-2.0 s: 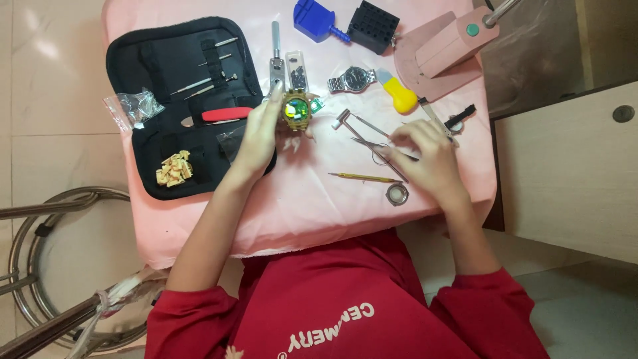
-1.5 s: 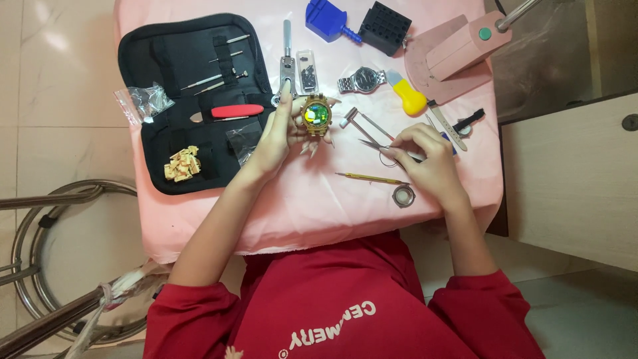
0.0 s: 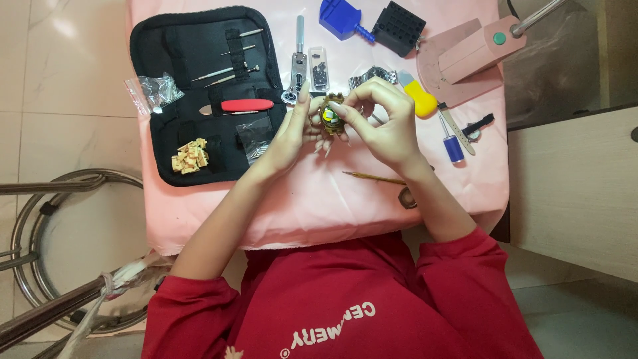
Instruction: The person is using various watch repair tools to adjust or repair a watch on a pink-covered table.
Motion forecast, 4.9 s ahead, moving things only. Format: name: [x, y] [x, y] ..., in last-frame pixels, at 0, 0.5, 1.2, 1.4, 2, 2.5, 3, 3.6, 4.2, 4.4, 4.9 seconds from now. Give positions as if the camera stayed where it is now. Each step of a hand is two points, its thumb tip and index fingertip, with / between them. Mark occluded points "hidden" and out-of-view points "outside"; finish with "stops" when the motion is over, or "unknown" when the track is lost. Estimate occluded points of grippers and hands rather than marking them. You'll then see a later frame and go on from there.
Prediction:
gold watch case with green movement: [332, 115] [333, 116] [334, 115] [334, 114] [333, 112] [330, 111] [326, 114] [328, 105] [328, 104] [327, 104] [311, 95]
round steel watch case back: [408, 198] [408, 198] [408, 198] [408, 198] [408, 198] [408, 198] [408, 198] [410, 215] [334, 98] [342, 93] [353, 126]
left hand: [304, 93]/[345, 97] [304, 94]/[345, 98] [305, 95]/[346, 97] [305, 94]/[346, 97] [308, 94]/[345, 96] [316, 89]/[347, 96] [322, 95]/[337, 107] [306, 83]/[342, 96] [302, 88]/[336, 90] [311, 93]/[334, 91] [287, 80]/[324, 86]
right hand: [335, 105]/[346, 107] [337, 102]/[347, 103] [340, 100]/[351, 97] [350, 91]/[357, 94] [371, 90]/[364, 99] [412, 182]/[418, 164] [407, 213]/[412, 188] [410, 212]/[407, 212] [342, 91]/[344, 73] [349, 83]/[353, 70] [346, 111]/[347, 112]

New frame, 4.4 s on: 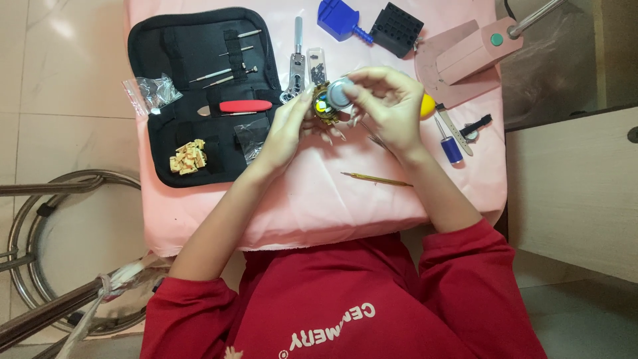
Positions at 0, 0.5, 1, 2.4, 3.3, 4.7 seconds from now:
gold watch case with green movement: [325, 105] [309, 96] [320, 104] [316, 99] [326, 105] [328, 100]
round steel watch case back: [340, 94] [351, 126] [351, 126] [348, 124] [335, 100] [333, 95]
left hand: [309, 93]/[332, 91] [286, 80]/[322, 87] [289, 83]/[336, 88] [283, 80]/[329, 83] [300, 88]/[331, 88] [312, 94]/[324, 77]
right hand: [348, 84]/[351, 71] [344, 112]/[345, 113] [359, 123]/[328, 96] [347, 119]/[351, 115] [346, 103]/[348, 79] [336, 101]/[346, 77]

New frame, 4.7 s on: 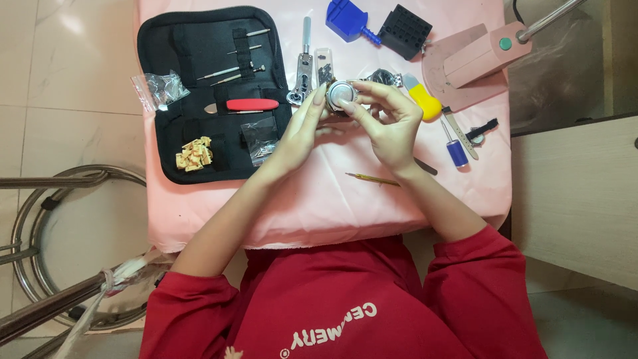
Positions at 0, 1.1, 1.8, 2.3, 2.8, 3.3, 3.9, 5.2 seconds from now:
round steel watch case back: [341, 96] [341, 98] [337, 104] [342, 106] [341, 106] [346, 112] [379, 87] [344, 111]
left hand: [321, 95]/[332, 78] [321, 92]/[334, 74] [314, 86]/[345, 82] [326, 100]/[349, 91] [324, 95]/[343, 87] [323, 95]/[342, 89] [315, 86]/[347, 102] [326, 97]/[345, 90]
right hand: [344, 102]/[355, 79] [339, 106]/[353, 78] [368, 83]/[366, 76] [329, 116]/[349, 82] [329, 117]/[353, 89] [330, 116]/[359, 98] [382, 80]/[385, 73] [348, 105]/[354, 90]

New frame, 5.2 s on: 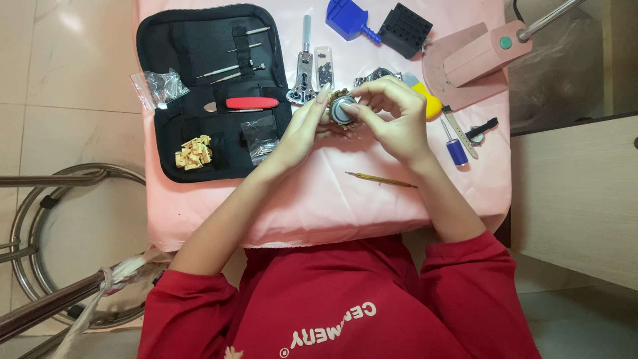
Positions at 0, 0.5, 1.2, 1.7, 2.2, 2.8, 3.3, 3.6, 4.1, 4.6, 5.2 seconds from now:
left hand: [326, 95]/[345, 88] [350, 115]/[356, 91] [344, 116]/[354, 93] [330, 115]/[354, 91] [329, 115]/[345, 79] [349, 124]/[348, 84] [346, 122]/[349, 93] [350, 124]/[352, 90] [350, 120]/[355, 89] [348, 121]/[354, 91] [354, 124]/[354, 92]
right hand: [348, 104]/[354, 89] [350, 103]/[358, 88] [347, 106]/[357, 77] [346, 106]/[350, 84] [343, 106]/[347, 85] [350, 108]/[366, 75] [349, 109]/[360, 80] [349, 108]/[358, 75] [350, 109]/[358, 77] [348, 109]/[356, 77] [350, 108]/[365, 74]

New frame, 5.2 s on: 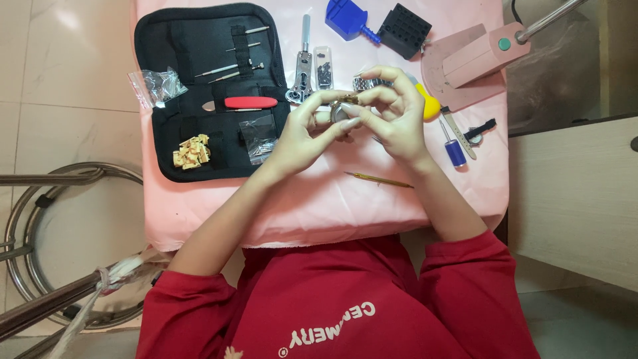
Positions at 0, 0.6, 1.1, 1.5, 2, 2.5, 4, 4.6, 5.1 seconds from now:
gold watch case with green movement: [343, 114] [339, 110] [338, 110] [336, 109] [331, 106] [332, 104] [338, 111] [334, 108] [332, 100]
round steel watch case back: [342, 115] [338, 111] [338, 111] [336, 109] [330, 106] [332, 104] [338, 112] [334, 108] [332, 100]
left hand: [353, 123]/[353, 92] [344, 113]/[343, 94] [342, 112]/[341, 96] [338, 108]/[337, 95] [332, 102]/[334, 97] [331, 98]/[336, 96] [341, 113]/[341, 96] [334, 107]/[323, 101] [333, 101]/[327, 88]
right hand: [349, 107]/[365, 74] [366, 92]/[359, 80] [366, 93]/[359, 81] [363, 96]/[359, 82] [356, 103]/[354, 83] [361, 101]/[359, 82] [353, 104]/[358, 82] [383, 77]/[373, 74] [455, 54]/[444, 48]

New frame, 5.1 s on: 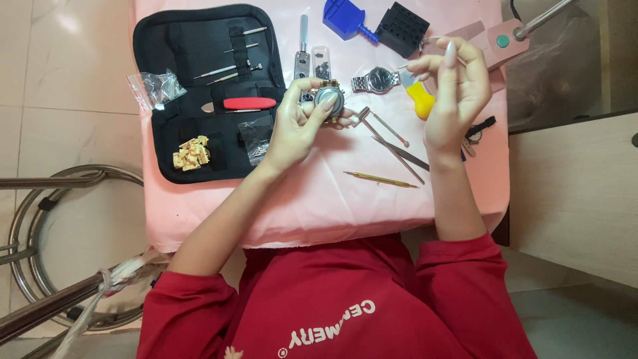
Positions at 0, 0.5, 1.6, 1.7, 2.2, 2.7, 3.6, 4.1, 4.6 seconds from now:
gold watch case with green movement: [329, 101] [331, 105] [344, 112] [343, 112] [342, 114] [346, 118] stops
round steel watch case back: [329, 101] [331, 106] [343, 113] [343, 113] [342, 115] stops
dark metal tweezers: [403, 154] [403, 154] [411, 155] [413, 155] [443, 155] [490, 103] [473, 95] [479, 96] [413, 122]
left hand: [330, 101]/[324, 88] [333, 106]/[324, 107] [351, 114]/[344, 107] [351, 115]/[344, 108] [350, 117]/[343, 109] [353, 118]/[350, 115] stops
right hand: [451, 52]/[440, 47] [564, 54]/[560, 43] [405, 156]/[411, 152] [406, 159]/[411, 153] [441, 160]/[431, 149] [477, 101]/[482, 94] [472, 94]/[473, 93] [472, 93]/[473, 94] [401, 116]/[403, 115]

